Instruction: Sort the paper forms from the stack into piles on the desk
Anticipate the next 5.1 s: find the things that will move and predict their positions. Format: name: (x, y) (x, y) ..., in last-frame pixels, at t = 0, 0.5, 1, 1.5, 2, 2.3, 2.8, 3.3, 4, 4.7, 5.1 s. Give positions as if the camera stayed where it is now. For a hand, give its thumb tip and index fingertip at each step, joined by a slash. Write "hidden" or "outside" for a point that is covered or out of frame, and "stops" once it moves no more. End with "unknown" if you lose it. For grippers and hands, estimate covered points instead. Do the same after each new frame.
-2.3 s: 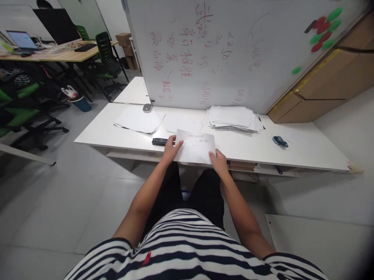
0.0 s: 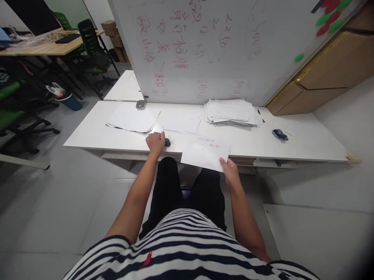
white paper form: (205, 152) (208, 147) (233, 108) (230, 110) stops
white paper form: (181, 124) (181, 124) (181, 124) (181, 124) (181, 124) (181, 123) (183, 123) (183, 123) (181, 125) (189, 138) (193, 154)
left hand: (163, 132)/(163, 138) (162, 133)/(163, 138) (161, 134)/(163, 139) (161, 134)/(163, 140) (161, 134)/(163, 139) (161, 134)/(162, 140) (161, 134)/(162, 140) (161, 134)/(162, 140) (161, 135)/(162, 140) (161, 135)/(162, 139) (163, 153)/(165, 151)
right hand: (221, 157)/(218, 156) (223, 152)/(221, 151) (242, 103)/(250, 98) (186, 130)/(189, 122) (186, 134)/(187, 129) (186, 134)/(187, 132) (189, 134)/(187, 130) (185, 135)/(186, 130) (184, 135)/(186, 136) (198, 151)/(197, 152) (203, 165)/(201, 166)

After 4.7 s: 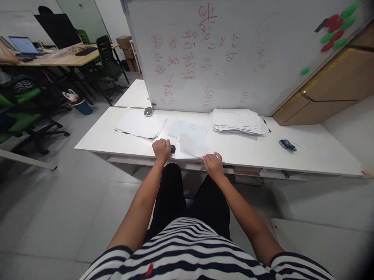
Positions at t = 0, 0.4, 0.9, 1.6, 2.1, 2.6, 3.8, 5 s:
white paper form: (196, 145) (199, 161) (197, 178) (201, 150) (202, 151) (194, 166) (185, 165) (233, 117)
left hand: (168, 141)/(169, 145) (170, 159)/(171, 156) (188, 175)/(187, 172) (192, 149)/(194, 144) (193, 152)/(193, 149) (170, 140)/(168, 148) (170, 139)/(168, 147) (168, 142)/(169, 146)
right hand: (204, 159)/(203, 159) (208, 173)/(206, 174) (210, 181)/(213, 170) (216, 155)/(216, 150) (216, 155)/(214, 152) (207, 168)/(206, 165) (198, 166)/(196, 165) (240, 108)/(248, 103)

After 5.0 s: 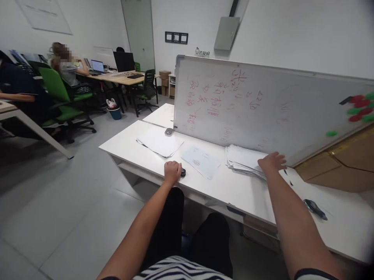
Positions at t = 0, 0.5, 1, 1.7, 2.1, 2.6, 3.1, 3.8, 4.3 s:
light blue form with red stamp: (200, 161) (199, 158) (199, 158) (206, 189) (208, 199) (209, 211) (215, 215) (236, 219) (232, 218)
left hand: (179, 164)/(179, 169) (179, 164)/(179, 169) (179, 164)/(179, 169) (179, 163)/(180, 166) (181, 185)/(185, 190) (189, 205)/(185, 201) (190, 202)/(187, 203) (204, 157)/(198, 150) (206, 193)/(200, 195)
right hand: (257, 152)/(266, 149) (199, 169)/(205, 161) (201, 168)/(203, 164) (212, 206)/(209, 202) (212, 217)/(209, 211) (226, 220)/(221, 214) (228, 224)/(226, 220) (250, 235)/(247, 229) (243, 230)/(241, 223)

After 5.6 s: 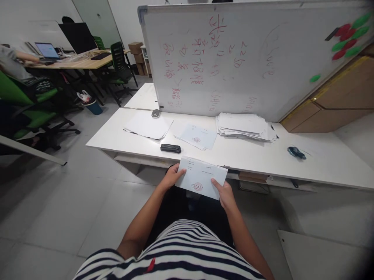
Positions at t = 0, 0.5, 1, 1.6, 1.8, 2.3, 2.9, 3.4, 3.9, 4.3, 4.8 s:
light blue form with red stamp: (201, 177) (200, 178) (200, 171) (200, 167) (196, 165) (190, 164) (190, 166) (192, 168) (222, 174) (238, 146) (241, 122)
left hand: (186, 170)/(187, 168) (185, 169)/(185, 168) (186, 161)/(186, 164) (177, 150)/(177, 144) (176, 151)/(176, 144) (177, 147)/(177, 146) (177, 146)/(177, 147) (175, 144)/(176, 149) (175, 146)/(176, 148) stops
right hand: (212, 180)/(212, 176) (212, 180)/(211, 177) (212, 177)/(211, 175) (213, 173)/(212, 171) (210, 171)/(209, 168) (202, 169)/(201, 166) (202, 170)/(200, 168) (208, 178)/(204, 176) (242, 189)/(237, 184) (254, 153)/(254, 152) (231, 124)/(240, 117)

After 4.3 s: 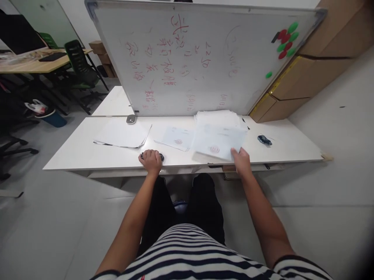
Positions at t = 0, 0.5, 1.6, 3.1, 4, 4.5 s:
light blue form with red stamp: (219, 142) (217, 119) stops
light blue form with red stamp: (178, 138) (178, 138) (178, 138) (185, 161) (188, 166) (185, 166)
left hand: (157, 154)/(159, 154) (157, 154)/(159, 155) (157, 154)/(159, 154) (155, 156)/(154, 150) (174, 175)/(174, 171) (173, 176)/(172, 171)
right hand: (232, 148)/(232, 146) (209, 123)/(216, 115) (180, 149)/(185, 142) (201, 172)/(197, 169) (208, 172)/(208, 170) (207, 176)/(206, 175)

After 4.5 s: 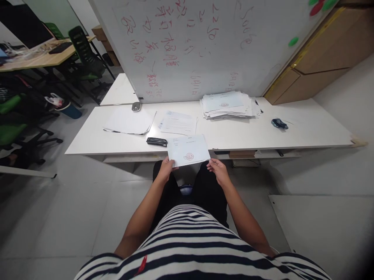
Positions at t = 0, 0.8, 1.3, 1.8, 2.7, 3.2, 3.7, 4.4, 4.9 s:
light blue form with red stamp: (188, 151) (190, 156) (197, 146) (187, 137) (189, 156) (178, 156) (179, 156) (181, 154) (184, 158)
left hand: (176, 160)/(176, 156) (176, 163)/(177, 159) (177, 153)/(179, 149) (174, 146)/(173, 143) (160, 133)/(161, 139) stops
right hand: (210, 161)/(209, 160) (208, 166)/(209, 172) (210, 149)/(212, 143) (201, 142)/(202, 138) (202, 163)/(202, 159) (192, 160)/(191, 156) (192, 160)/(191, 156) (194, 157)/(194, 154) (197, 161)/(196, 159)

